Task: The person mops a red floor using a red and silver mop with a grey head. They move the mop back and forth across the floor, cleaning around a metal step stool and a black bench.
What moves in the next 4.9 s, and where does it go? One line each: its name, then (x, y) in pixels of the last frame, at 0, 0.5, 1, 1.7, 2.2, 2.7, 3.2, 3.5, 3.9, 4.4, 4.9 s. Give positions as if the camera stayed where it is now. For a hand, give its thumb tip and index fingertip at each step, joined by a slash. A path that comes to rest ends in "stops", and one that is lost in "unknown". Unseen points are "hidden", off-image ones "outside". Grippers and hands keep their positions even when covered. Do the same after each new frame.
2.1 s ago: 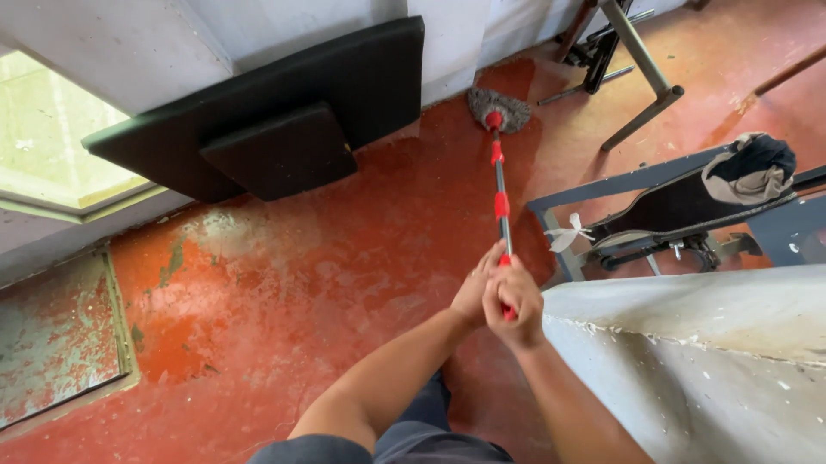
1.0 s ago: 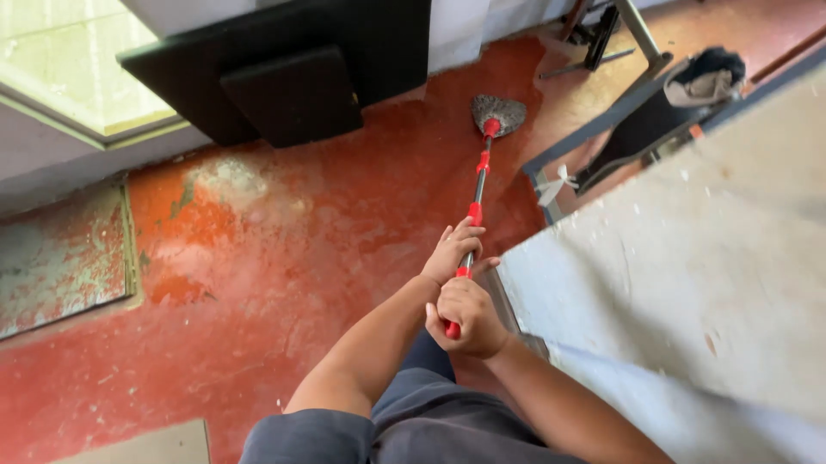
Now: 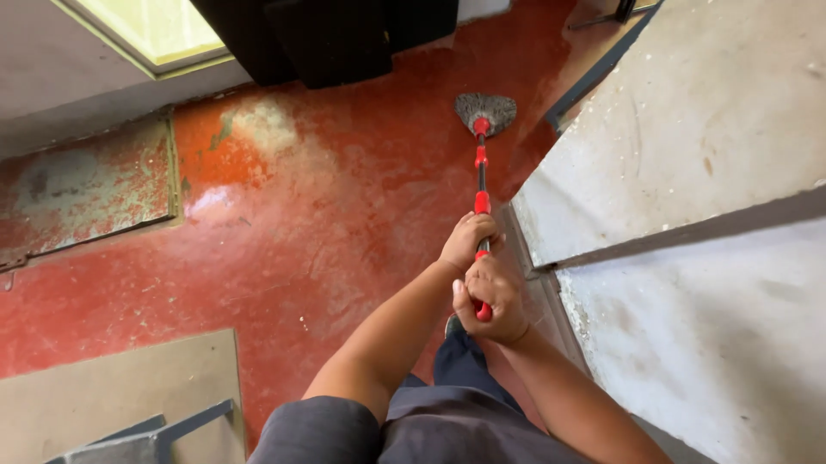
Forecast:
red and silver mop with grey head: (481, 202) (390, 333) (441, 224) (479, 152) (421, 105) (399, 54) (424, 95) (446, 112) (487, 181) (490, 239) (493, 335)
left hand: (498, 239)/(490, 240) (460, 344)/(425, 366) (476, 269)/(458, 270) (494, 199)/(481, 202) (447, 155)/(433, 166) (431, 122)/(413, 124) (441, 155)/(432, 152) (459, 170)/(447, 165) (515, 218)/(496, 233) (515, 261)/(498, 278) (540, 362)/(524, 377)
right hand: (458, 281)/(478, 302) outside (415, 317)/(425, 329) (431, 208)/(446, 225) (346, 127)/(363, 151) (333, 64)/(339, 83) (363, 116)/(369, 127) (390, 158)/(398, 165) (444, 249)/(459, 262) (478, 328)/(486, 339) outside

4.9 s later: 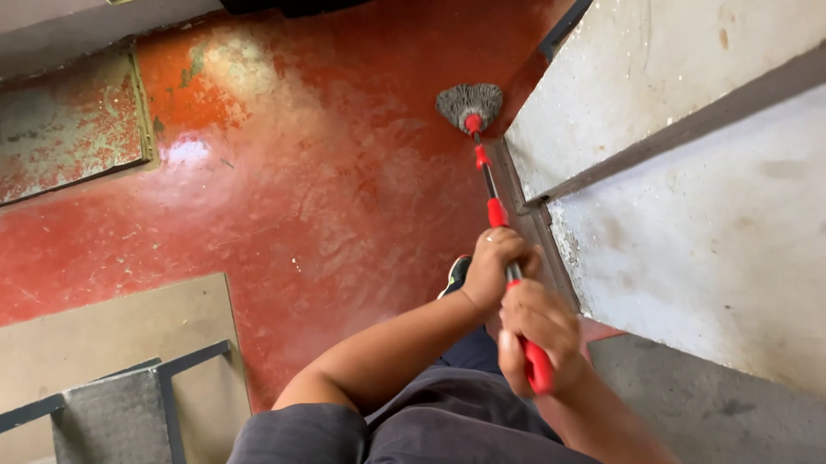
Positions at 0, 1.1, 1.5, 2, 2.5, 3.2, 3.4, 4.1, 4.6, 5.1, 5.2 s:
red and silver mop with grey head: (497, 213) (717, 404) (661, 340) outside (682, 389) (584, 293) (585, 299) (559, 274) (447, 205) (390, 125) (389, 134)
left hand: (537, 248)/(522, 263) (736, 401)/(720, 428) (665, 346)/(657, 360) (747, 449)/outside (674, 388)/(673, 406) (591, 306)/(590, 313) (590, 307)/(588, 316) (582, 283)/(573, 305) (489, 232)/(480, 255) (437, 167)/(431, 179) (441, 179)/(436, 190)
right hand: (509, 329)/(509, 335) outside outside outside outside (660, 426)/(667, 426) (652, 435)/(661, 432) (652, 402)/(662, 407) (481, 325)/(499, 327) (396, 206)/(412, 212) (395, 219)/(412, 226)

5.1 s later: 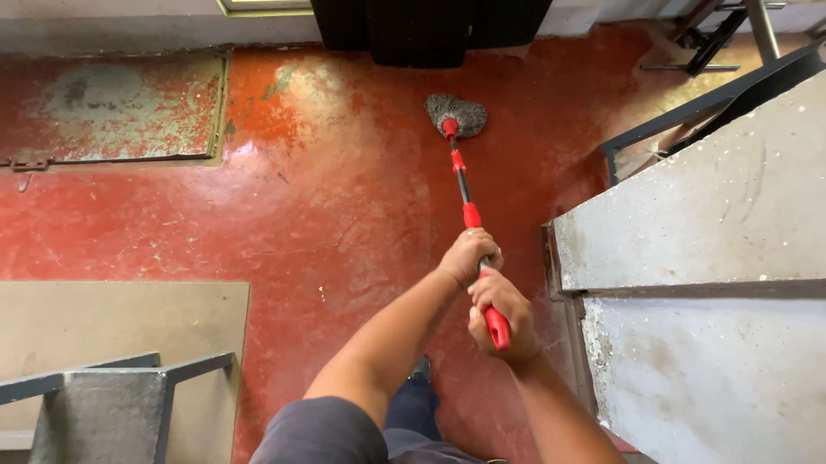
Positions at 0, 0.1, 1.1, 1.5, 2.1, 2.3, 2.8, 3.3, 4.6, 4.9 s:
red and silver mop with grey head: (471, 215) (471, 227) (470, 250) (537, 416) outside outside (470, 278) outside (372, 142) (375, 156)
left hand: (498, 258)/(490, 269) (502, 275)/(496, 284) (496, 287)/(482, 286) (570, 412)/(544, 423) outside outside (500, 325)/(490, 327) outside (421, 194)/(414, 203) (419, 211)/(411, 215)
right hand: (471, 311)/(484, 320) (471, 328)/(485, 337) (479, 358)/(482, 355) outside outside outside (468, 393)/(485, 407) outside (376, 207)/(384, 221) (367, 221)/(376, 233)

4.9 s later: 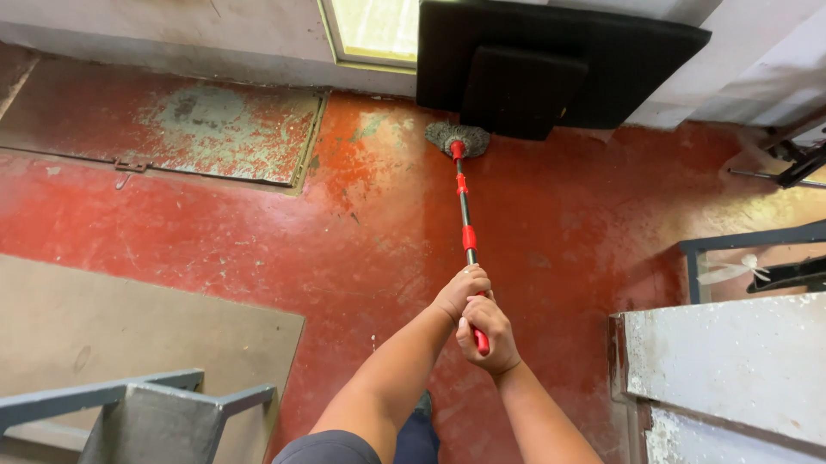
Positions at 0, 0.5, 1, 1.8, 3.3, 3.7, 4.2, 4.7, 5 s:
red and silver mop with grey head: (469, 237) (509, 458) outside (418, 450) outside outside outside (284, 347) outside
left hand: (495, 293)/(486, 295) outside outside outside outside outside outside (365, 390)/(349, 404) outside
right hand: (461, 318)/(466, 329) outside outside outside outside outside outside outside outside

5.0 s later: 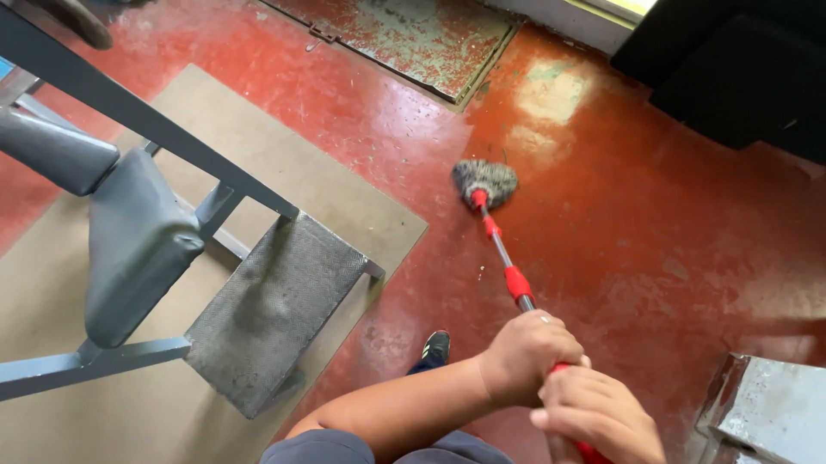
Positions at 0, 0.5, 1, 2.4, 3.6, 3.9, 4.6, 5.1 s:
red and silver mop with grey head: (516, 282) (476, 224) (478, 213) outside outside outside outside outside
left hand: (578, 359)/(562, 368) (513, 289)/(487, 295) (523, 261)/(498, 279) outside outside outside outside outside
right hand: (539, 406)/(532, 413) (465, 326)/(457, 324) (483, 306)/(474, 303) outside outside outside outside outside

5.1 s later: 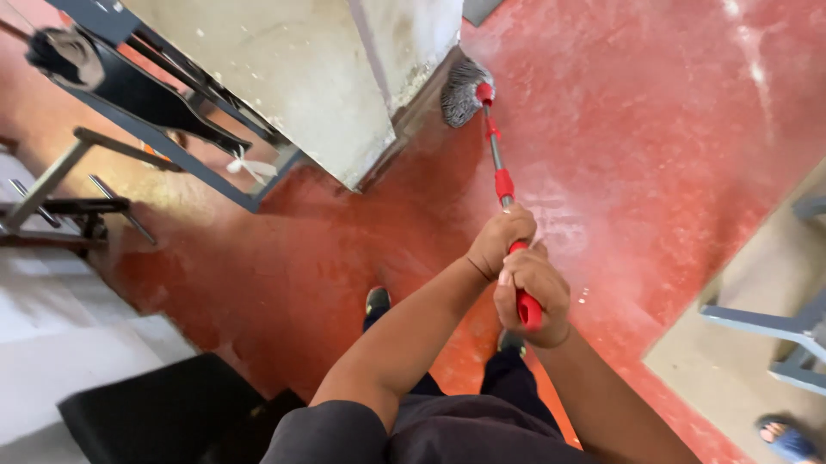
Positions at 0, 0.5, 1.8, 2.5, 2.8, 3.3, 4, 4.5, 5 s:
red and silver mop with grey head: (503, 184) (496, 169) (606, 151) (528, 194) (523, 233) (511, 213) (428, 255) (431, 210) (407, 286)
left hand: (537, 240)/(519, 247) (528, 237)/(502, 253) (603, 221)/(589, 224) (534, 245)/(529, 249) (527, 308)/(514, 311) (513, 279)/(507, 274) (469, 318)/(440, 330) (459, 260)/(443, 270) (440, 333)/(422, 346)
right hand: (509, 275)/(519, 298) (462, 284)/(487, 303) (592, 217)/(591, 239) (492, 245)/(502, 263) (458, 317)/(480, 341) (450, 286)/(465, 305) (358, 417)/(391, 430) (398, 314)/(414, 332) (346, 448)/(371, 455)

